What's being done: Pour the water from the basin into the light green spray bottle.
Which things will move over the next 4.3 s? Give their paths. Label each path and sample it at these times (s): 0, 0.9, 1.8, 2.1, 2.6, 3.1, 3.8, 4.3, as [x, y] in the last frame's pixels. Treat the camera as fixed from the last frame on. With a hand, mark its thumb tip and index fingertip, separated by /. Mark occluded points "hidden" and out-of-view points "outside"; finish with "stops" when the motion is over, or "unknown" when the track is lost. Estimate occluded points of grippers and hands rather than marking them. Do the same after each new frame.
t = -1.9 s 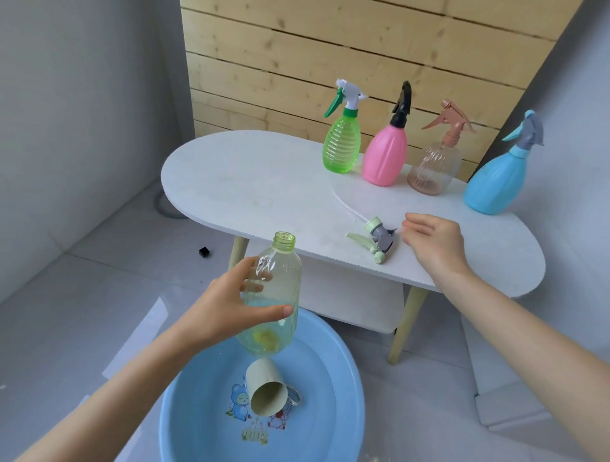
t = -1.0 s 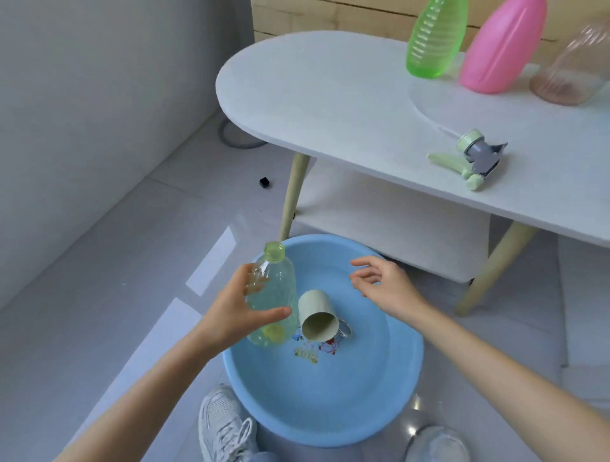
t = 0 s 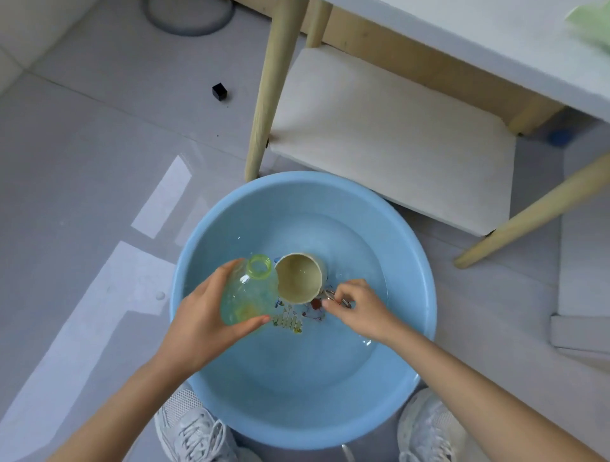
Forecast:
light green translucent spray bottle body: [249, 291] [252, 297] [282, 274] [283, 272] stops
cream mug with copper ring handle: [300, 276] [337, 265] [341, 269] stops
left hand: [273, 321]/[248, 261] [272, 324]/[246, 265] [300, 281]/[278, 233] [299, 283]/[273, 237] [296, 281]/[272, 248] stops
right hand: [324, 301]/[338, 309] [346, 282]/[356, 290] [347, 301]/[363, 306] [346, 306]/[364, 306] [345, 315]/[362, 308] [348, 331]/[362, 317] [347, 328]/[361, 316] [346, 323]/[360, 313]

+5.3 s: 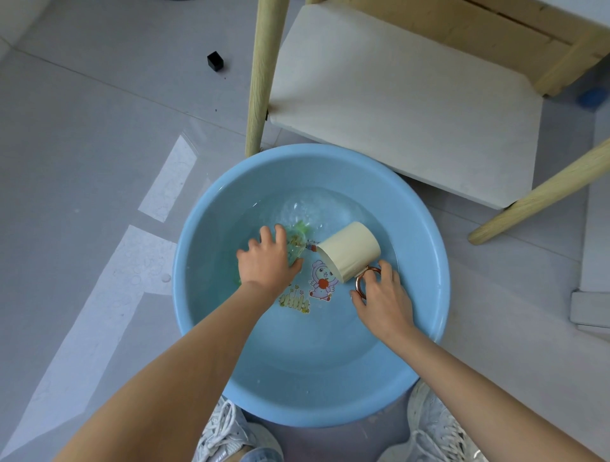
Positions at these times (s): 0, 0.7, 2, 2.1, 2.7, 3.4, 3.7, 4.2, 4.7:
light green translucent spray bottle body: [285, 248] [286, 247] [284, 243] [284, 241] [272, 263] [259, 266] [265, 264] [272, 266] [281, 260]
cream mug with copper ring handle: [348, 251] [348, 250] [348, 251] [349, 250] [357, 239] [359, 235] [345, 237] [343, 206] [337, 207]
left hand: [300, 256]/[274, 225] [299, 255]/[274, 225] [300, 251]/[272, 224] [302, 246]/[274, 217] [294, 274]/[266, 229] [285, 285]/[258, 234] [289, 285]/[265, 234] [296, 292]/[275, 233] [306, 288]/[286, 226]
right hand: [354, 294]/[369, 285] [355, 297]/[370, 287] [357, 308]/[368, 294] [357, 306]/[369, 294] [362, 271]/[373, 274] [371, 262]/[380, 268] [374, 244]/[377, 266] [418, 217]/[398, 246] [406, 220]/[391, 246]

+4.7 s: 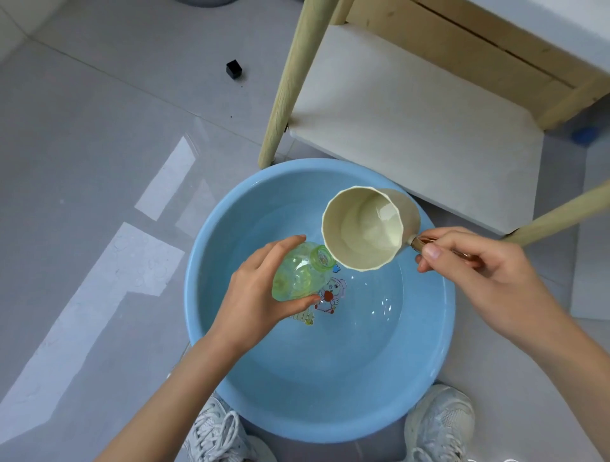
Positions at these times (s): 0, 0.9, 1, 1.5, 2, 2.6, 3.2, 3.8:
cream mug with copper ring handle: [369, 228] [373, 215] [373, 213] [376, 208] [377, 207] [378, 204] stops
left hand: [321, 301]/[306, 239] [326, 297]/[308, 234] [327, 296]/[308, 234] [328, 295]/[309, 231] stops
right hand: [443, 247]/[417, 268] [425, 251]/[419, 268] [425, 249]/[421, 267] [424, 251]/[425, 267] [421, 254]/[425, 267] stops

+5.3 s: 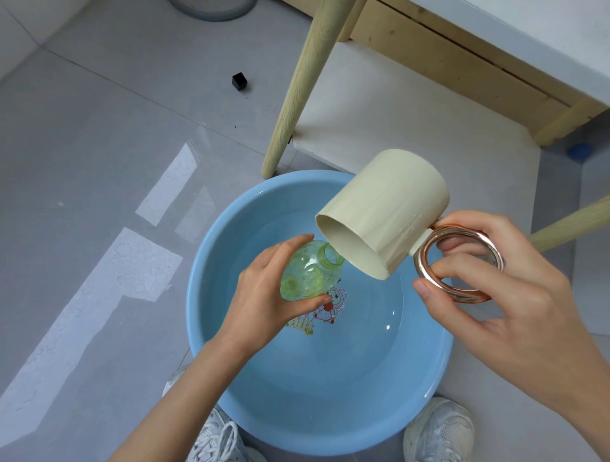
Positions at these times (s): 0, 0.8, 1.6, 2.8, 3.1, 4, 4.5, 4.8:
light green translucent spray bottle body: [310, 271] [309, 271] [305, 273] [266, 305] [267, 301] [287, 296] [298, 293] [300, 293]
cream mug with copper ring handle: [383, 212] [381, 213] [381, 214] [338, 249] [338, 249] [380, 256] [386, 248] [386, 241]
left hand: [331, 300]/[314, 239] [332, 301]/[313, 238] [332, 303]/[311, 239] [288, 309]/[265, 275] [291, 305]/[266, 269] [314, 312]/[289, 267] [323, 318]/[301, 265] [322, 319]/[303, 266]
right hand: [423, 269]/[429, 277] [419, 274]/[432, 286] [411, 270]/[411, 285] [338, 282]/[349, 294] [338, 279]/[348, 290] [425, 265]/[420, 298] [414, 272]/[426, 307] [423, 277]/[423, 304]

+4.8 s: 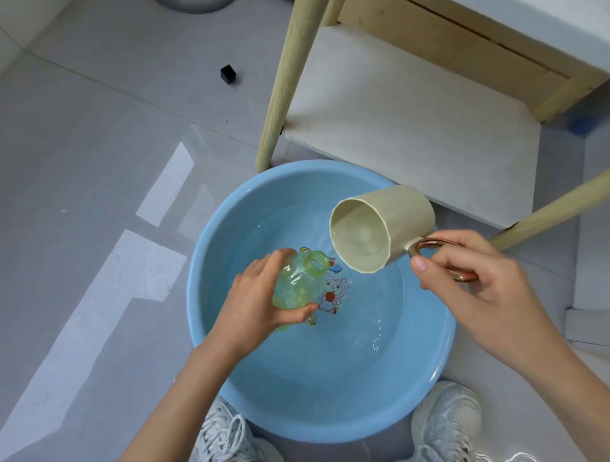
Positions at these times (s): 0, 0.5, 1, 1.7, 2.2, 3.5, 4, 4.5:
light green translucent spray bottle body: [298, 285] [299, 280] [302, 278] [304, 274] stops
cream mug with copper ring handle: [381, 228] [362, 234] [367, 225] [370, 219] [370, 218] stops
left hand: [322, 310]/[300, 258] [320, 306]/[301, 252] [326, 304]/[306, 248] [326, 301]/[308, 246] [327, 301]/[309, 245] [329, 299]/[308, 243] stops
right hand: [419, 262]/[422, 290] [435, 256]/[422, 291] [423, 255]/[420, 289] [415, 261]/[419, 286] [415, 261]/[422, 286] [411, 265]/[421, 285] stops

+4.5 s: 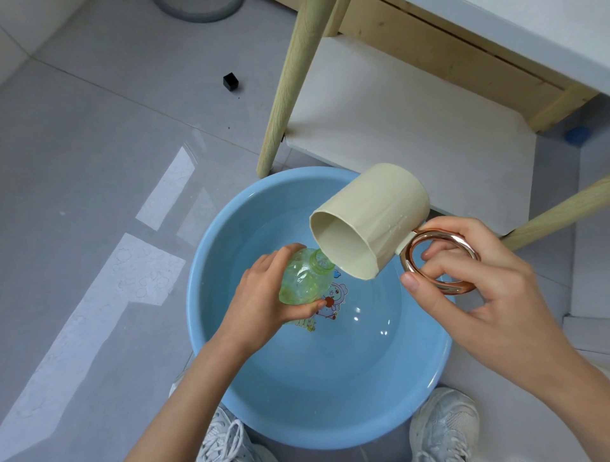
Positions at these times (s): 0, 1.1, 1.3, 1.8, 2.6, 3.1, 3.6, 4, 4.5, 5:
light green translucent spray bottle body: [305, 278] [306, 278] [306, 278] [306, 278] [295, 284] [276, 286] [263, 293] [262, 295] [268, 293] [279, 301]
cream mug with copper ring handle: [370, 220] [370, 218] [370, 218] [370, 218] [367, 217] [355, 247] [352, 241] [346, 245] [352, 253] [366, 264]
left hand: [332, 305]/[310, 247] [333, 305]/[311, 247] [334, 305]/[312, 246] [334, 306]/[312, 247] [322, 307]/[300, 253] [305, 301]/[280, 257] [290, 304]/[260, 264] [280, 296]/[261, 266] [295, 300]/[268, 269] [309, 309]/[278, 276]
right hand: [408, 273]/[420, 290] [407, 274]/[421, 292] [408, 276]/[423, 292] [406, 276]/[423, 293] [389, 265]/[392, 279] [363, 267]/[363, 283] [348, 278]/[358, 289] [340, 281]/[350, 291] [353, 274]/[358, 285] [392, 266]/[396, 294]

